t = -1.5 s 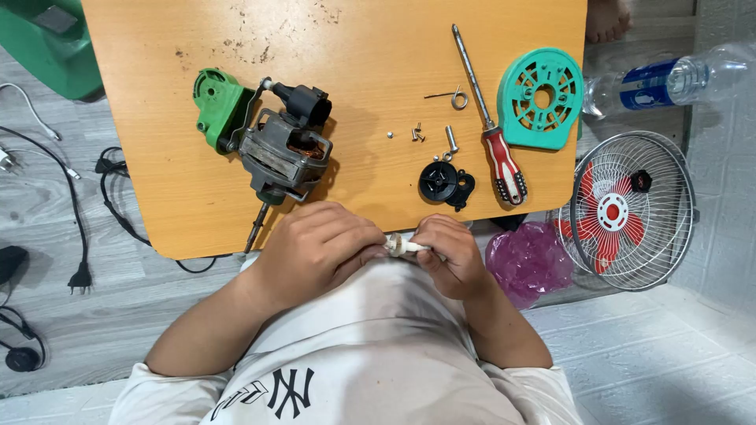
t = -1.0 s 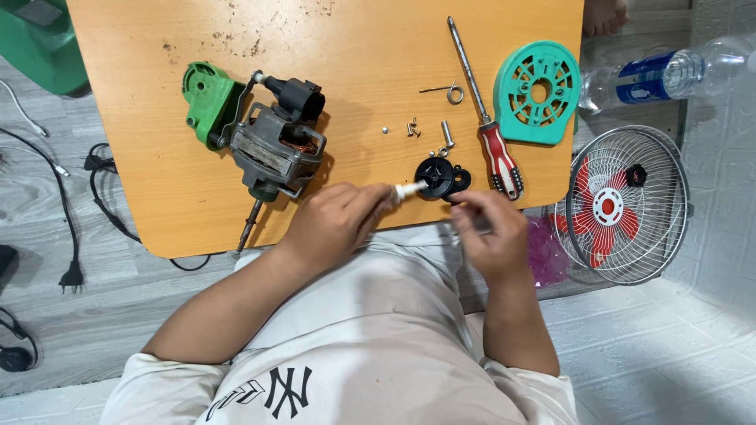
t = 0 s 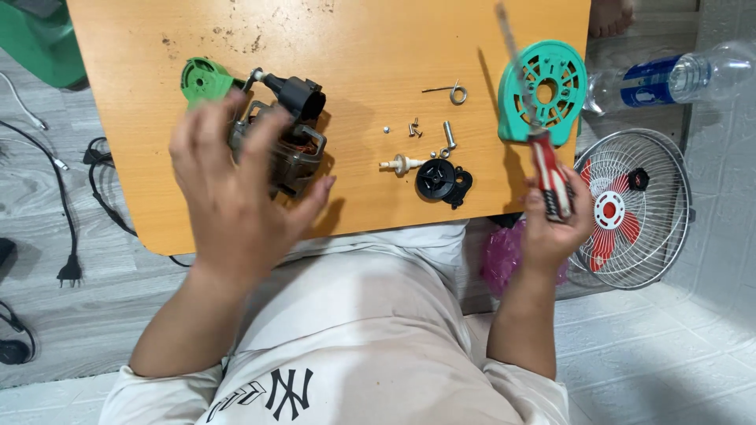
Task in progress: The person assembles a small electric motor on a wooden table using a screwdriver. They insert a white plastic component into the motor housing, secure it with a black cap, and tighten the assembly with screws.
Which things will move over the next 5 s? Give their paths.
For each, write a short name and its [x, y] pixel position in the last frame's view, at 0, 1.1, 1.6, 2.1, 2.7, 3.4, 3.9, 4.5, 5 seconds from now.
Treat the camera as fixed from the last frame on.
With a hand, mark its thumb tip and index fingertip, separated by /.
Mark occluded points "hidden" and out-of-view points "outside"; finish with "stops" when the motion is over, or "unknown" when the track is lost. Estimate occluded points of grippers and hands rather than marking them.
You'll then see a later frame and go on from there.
electric fan motor with green bracket: [281, 148] [279, 182] [276, 181] [261, 160] [257, 152] stops
screwdriver with stars-and-stripes handle: [537, 135] [523, 188] [516, 179] [572, 195] [576, 198] [551, 207] [574, 209] [598, 222] [583, 215]
white plastic gear shaft: [400, 164] [400, 164] [400, 164] [400, 164] [400, 164] [412, 175] [402, 173] hidden hidden
small silver screw: [445, 153] [445, 153] [445, 153] [445, 153] [445, 153] [433, 163] [449, 163] [453, 171] [438, 170]
left hand: [326, 164]/[283, 111] [302, 201]/[290, 169] [313, 198]/[279, 165] [283, 189]/[277, 132] [343, 207]/[316, 176] [407, 206]/[415, 179] [404, 198]/[401, 187] [441, 188]/[457, 140] [438, 179]/[446, 167]
right hand: [531, 189]/[565, 169] [593, 231]/[621, 204] [585, 220]/[609, 192] [660, 238]/[667, 209] [668, 239]/[677, 208] [640, 242]/[656, 214] [672, 253]/[686, 222] [697, 265]/[706, 231] [682, 255]/[690, 219]

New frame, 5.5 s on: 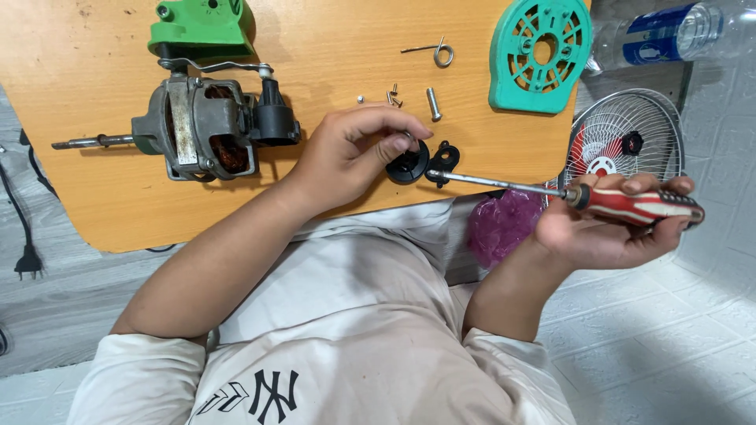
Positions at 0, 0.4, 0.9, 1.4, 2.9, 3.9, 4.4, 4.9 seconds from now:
screwdriver with stars-and-stripes handle: [579, 196] [555, 256] [456, 262] [459, 257] [475, 239] [507, 263] [583, 310] [548, 288]
small silver screw: [409, 141] [417, 194] [429, 214] [432, 211] hidden [373, 200] [351, 201] [352, 209]
left hand: [407, 146]/[420, 136] [411, 190]/[420, 180] [424, 202]/[436, 194] [428, 203]/[435, 191] [424, 232]/[436, 232] [363, 210]/[359, 201] [333, 207]/[340, 202] [335, 212]/[339, 205]
right hand: [683, 221]/[686, 182] [534, 256]/[575, 246] [418, 228]/[431, 234] [430, 235]/[434, 227] [433, 232]/[457, 217] [633, 388]/[637, 297] outside/[742, 363] [713, 408]/[709, 339]

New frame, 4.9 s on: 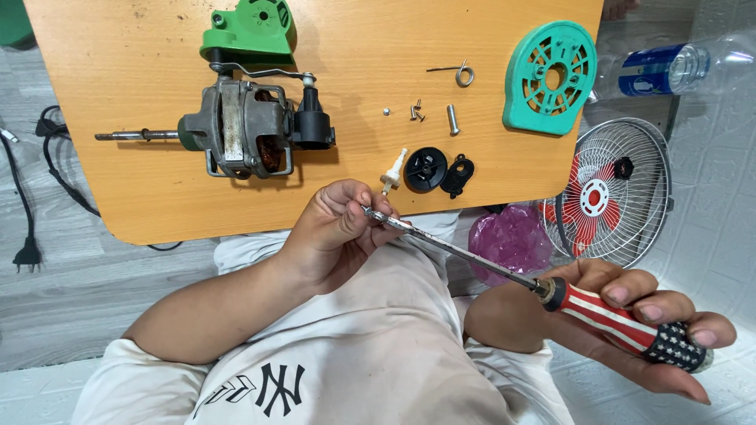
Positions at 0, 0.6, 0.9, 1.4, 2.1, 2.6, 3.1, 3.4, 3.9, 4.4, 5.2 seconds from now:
screwdriver with stars-and-stripes handle: [553, 293] [550, 290] [552, 260] [524, 230] [537, 213] [488, 159] [462, 143] [460, 143] [464, 153] [465, 145] [459, 151]
small silver screw: [366, 210] [367, 210] [371, 219] [353, 205] [369, 205] [323, 147] [298, 139] [298, 138] [302, 137] [302, 137] hidden
left hand: [359, 210]/[362, 203] [361, 212]/[363, 205] [371, 230]/[358, 218] [354, 220]/[342, 201] [359, 253]/[345, 233] [313, 150]/[295, 102] [307, 132]/[290, 105] stops
right hand: [703, 406]/[702, 341] [694, 400]/[695, 341] [692, 315]/[677, 275] [637, 257]/[627, 212] [631, 224]/[622, 189] [586, 166]/[580, 137] [557, 146]/[552, 118] [560, 146]/[553, 116] [566, 181]/[623, 149] [575, 187]/[627, 130] [562, 184]/[603, 136]

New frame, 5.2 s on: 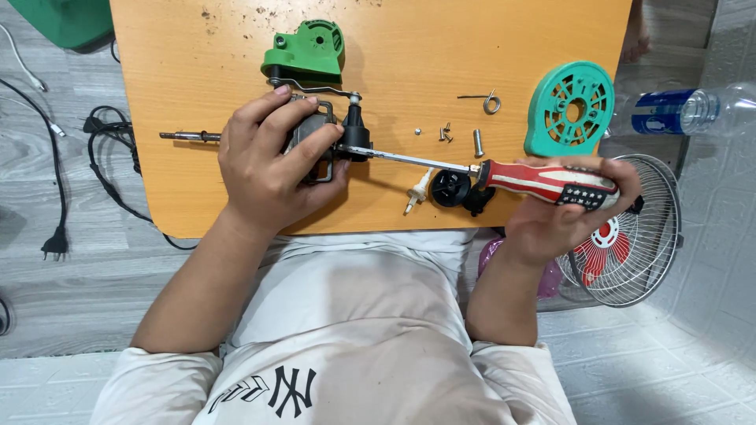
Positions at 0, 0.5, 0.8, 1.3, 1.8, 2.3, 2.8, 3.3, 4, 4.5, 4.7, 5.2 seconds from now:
screwdriver with stars-and-stripes handle: [483, 172] [484, 181] [482, 180] [481, 181] [485, 187] [481, 193] [480, 192] [483, 182] [480, 181] [483, 201] [566, 240] [567, 250]
left hand: [344, 147]/[338, 124] [345, 146]/[339, 124] [344, 143]/[339, 123] [341, 145]/[336, 125] [341, 145]/[340, 124] [341, 145]/[341, 126] [340, 146]/[340, 127] [340, 144]/[341, 127] [338, 143]/[340, 127] [339, 141]/[340, 120] [341, 137]/[339, 119] [358, 178]/[344, 153]
right hand: [580, 208]/[618, 168] [571, 230]/[600, 183] [570, 231]/[617, 192] [544, 232]/[589, 182] [558, 236]/[605, 203] [527, 216]/[572, 197] [525, 213]/[546, 181] [531, 218]/[534, 194] [556, 180]/[527, 178] [577, 272]/[610, 220] [706, 320]/[715, 258] [696, 333]/[748, 282]

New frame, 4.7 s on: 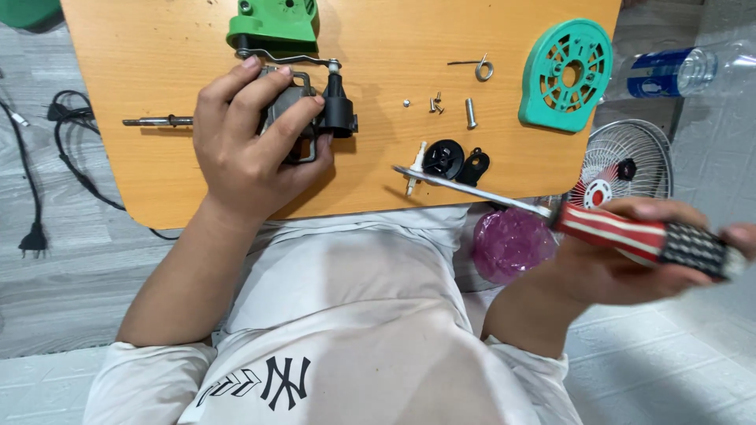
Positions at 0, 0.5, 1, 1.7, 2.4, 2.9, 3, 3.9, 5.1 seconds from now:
electric fan motor with green bracket: [274, 118] [279, 134] [282, 138] [286, 145] [293, 135] stops
screwdriver with stars-and-stripes handle: [558, 216] [560, 226] [538, 176] [521, 161] [563, 210] [575, 226] [574, 230] [550, 247] [521, 257]
small silver screw: [406, 103] [406, 103] [406, 103] [406, 103] [389, 158] [381, 200] [383, 207] [347, 224] [317, 231]
left hand: [322, 119]/[318, 99] [342, 163]/[326, 136] [335, 164]/[321, 130] [340, 191]/[322, 144] [348, 176]/[335, 125] [392, 216]/[389, 164] [398, 218]/[399, 182] [345, 229]/[341, 218] [309, 243]/[309, 224]
right hand: [698, 289]/[707, 227] [689, 303]/[739, 249] [639, 258]/[699, 214] [610, 237]/[668, 195] [691, 276]/[716, 219] [724, 277]/[746, 215] [719, 279]/[741, 216] [676, 290]/[691, 225] [642, 319]/[667, 263]

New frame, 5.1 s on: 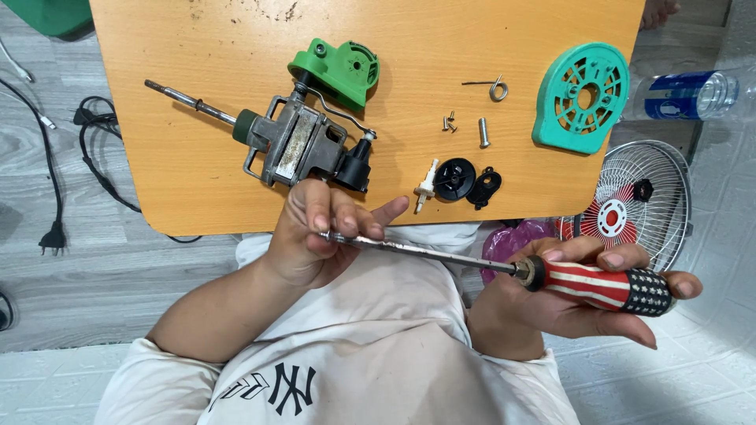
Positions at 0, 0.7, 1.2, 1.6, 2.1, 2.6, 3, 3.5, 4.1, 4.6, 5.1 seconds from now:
electric fan motor with green bracket: [299, 142] [299, 142] [299, 142] [290, 155] [289, 154] [287, 154] [289, 155] [290, 155] [288, 155] [282, 151] [278, 151]
screwdriver with stars-and-stripes handle: [532, 273] [517, 267] [543, 231] [506, 202] [481, 200] [483, 209] [482, 218] [480, 231] [477, 236] [465, 235] [472, 236]
small silver screw: [325, 234] [311, 211] [374, 219] [359, 178] [336, 180] [330, 181] [326, 178] [325, 177] [322, 177] [319, 174] [323, 171]
left hand: [312, 251]/[314, 231] [309, 230]/[311, 207] [377, 201]/[343, 105] [348, 178]/[315, 154] [333, 189]/[310, 166] [332, 186]/[311, 166] [335, 185]/[312, 166] [356, 203]/[313, 166] [343, 189]/[310, 165] [334, 183]/[306, 164] [334, 181]/[306, 163]
right hand: [658, 346]/[689, 289] [604, 331]/[653, 288] [629, 247]/[638, 211] [583, 217]/[588, 193] [560, 211]/[563, 187] [564, 228]/[581, 199] [565, 250]/[599, 219] [558, 292]/[647, 279] [563, 307]/[614, 272] [506, 286]/[553, 244] [520, 284]/[547, 244]

